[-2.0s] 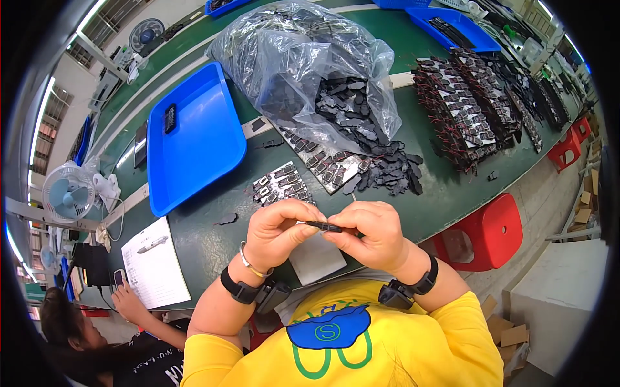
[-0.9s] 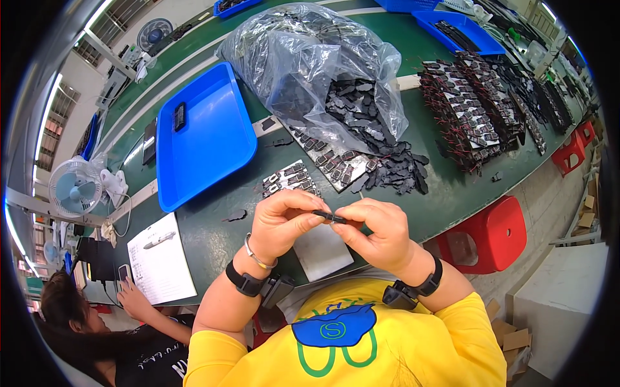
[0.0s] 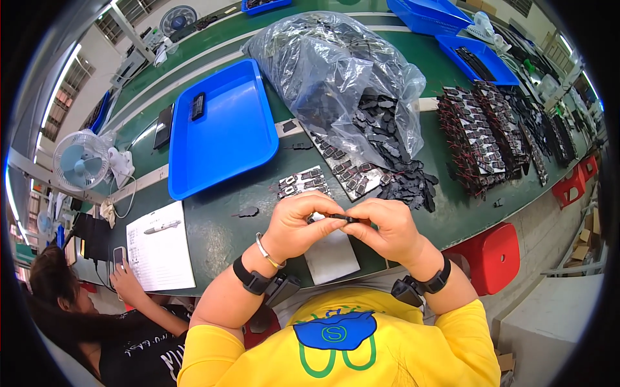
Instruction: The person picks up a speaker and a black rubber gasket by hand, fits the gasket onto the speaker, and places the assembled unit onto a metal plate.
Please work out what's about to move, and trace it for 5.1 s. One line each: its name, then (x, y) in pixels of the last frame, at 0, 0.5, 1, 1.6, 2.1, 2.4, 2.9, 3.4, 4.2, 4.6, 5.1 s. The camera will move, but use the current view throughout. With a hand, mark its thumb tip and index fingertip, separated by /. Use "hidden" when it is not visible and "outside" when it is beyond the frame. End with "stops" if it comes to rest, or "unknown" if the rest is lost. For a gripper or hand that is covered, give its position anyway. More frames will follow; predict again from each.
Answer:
small speaker with black gasket: (344, 219) (341, 204) (342, 212) (349, 214) (346, 219) (348, 217) (323, 253) (254, 214) (248, 210) hidden hidden
left hand: (339, 225)/(340, 215) (332, 211)/(333, 201) (336, 218)/(337, 208) (339, 222)/(341, 209) (339, 223)/(342, 213) (340, 214)/(342, 208) (316, 253)/(317, 250) (245, 216)/(247, 216) (238, 210)/(233, 200) (241, 212)/(249, 203) (230, 217)/(240, 206)
right hand: (348, 226)/(354, 215) (347, 220)/(351, 207) (350, 218)/(355, 208) (353, 224)/(358, 219) (350, 226)/(355, 222) (351, 225)/(356, 224) (330, 258)/(336, 253) (301, 243)/(308, 238) (321, 212)/(324, 209) (316, 210)/(319, 208) (322, 205)/(327, 203)

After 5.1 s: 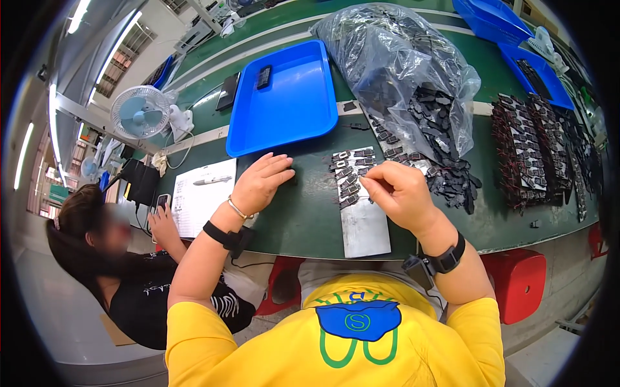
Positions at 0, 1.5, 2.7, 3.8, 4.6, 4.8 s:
small wired speaker: hidden (401, 198) (384, 248) (377, 252) stops
left hand: (280, 179)/(292, 171) (362, 234)/(363, 214) (371, 237)/(377, 239) (376, 263)/(383, 248) (374, 259)/(379, 244) (374, 259)/(378, 245)
right hand: (367, 181)/(372, 180) (395, 205)/(396, 193) (387, 256)/(392, 235) unknown

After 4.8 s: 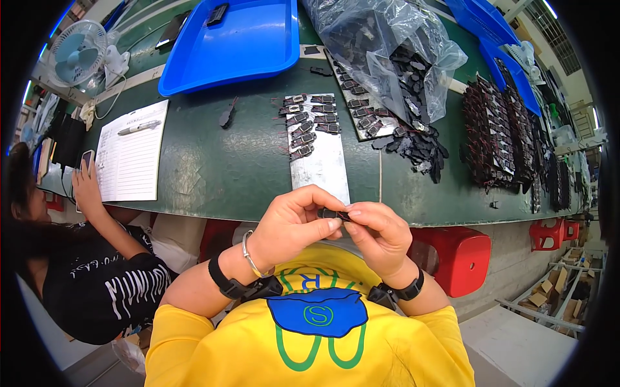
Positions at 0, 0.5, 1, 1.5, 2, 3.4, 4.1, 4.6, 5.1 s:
small wired speaker: (333, 214) (337, 213) (362, 201) (421, 199) (427, 202) (412, 198) (414, 182) (413, 184) (398, 171)
left hand: (335, 224)/(340, 207) (338, 223)/(342, 208) (362, 212)/(366, 196) (414, 200)/(421, 189) (412, 190)/(416, 180) (404, 194)/(402, 192) (379, 161)/(373, 143) (360, 164)/(359, 156) (345, 161)/(351, 152)
right hand: (348, 225)/(354, 213) (357, 221)/(360, 213) (383, 207)/(386, 204) (428, 207)/(434, 206) (441, 203)/(443, 202) (422, 202)/(425, 201) (427, 192)/(429, 190) (426, 193)/(428, 191) unknown

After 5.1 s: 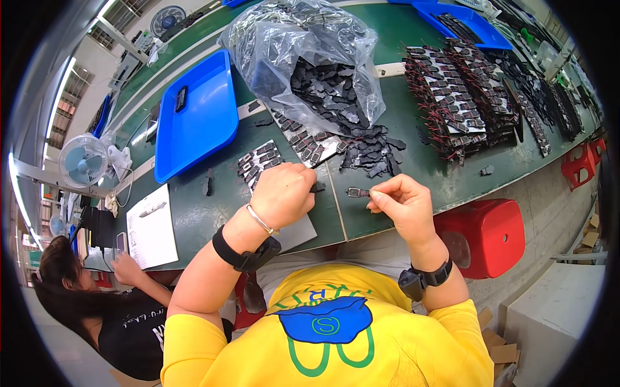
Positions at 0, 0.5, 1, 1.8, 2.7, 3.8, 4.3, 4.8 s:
small wired speaker: (350, 185) (332, 178) (343, 167) (277, 170) (284, 175) (287, 174) (284, 174) hidden
black rubber gasket: (317, 187) (322, 187) (326, 182) (272, 176) (275, 165) (280, 172) stops
left hand: (305, 193)/(308, 182) (303, 187)/(304, 180) (321, 186)/(315, 178) (288, 179)/(296, 174) (270, 175)/(275, 158) (277, 183)/(277, 167) (271, 175)/(276, 166) (264, 170)/(277, 168)

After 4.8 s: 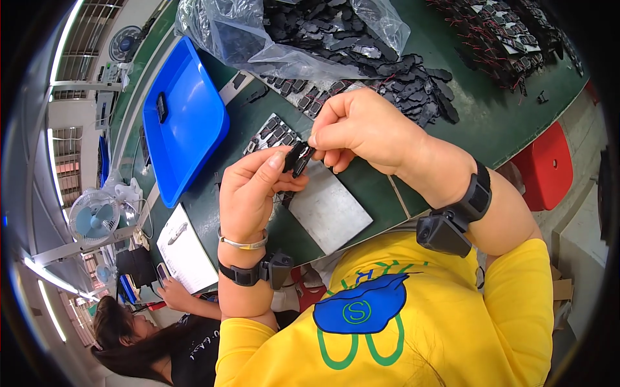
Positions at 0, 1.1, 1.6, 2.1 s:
black rubber gasket: (293, 157) (295, 159) (283, 150) (272, 143)
left hand: (275, 157)/(290, 148) (276, 156)/(289, 147) (264, 155)/(287, 135) (257, 152)/(279, 131)

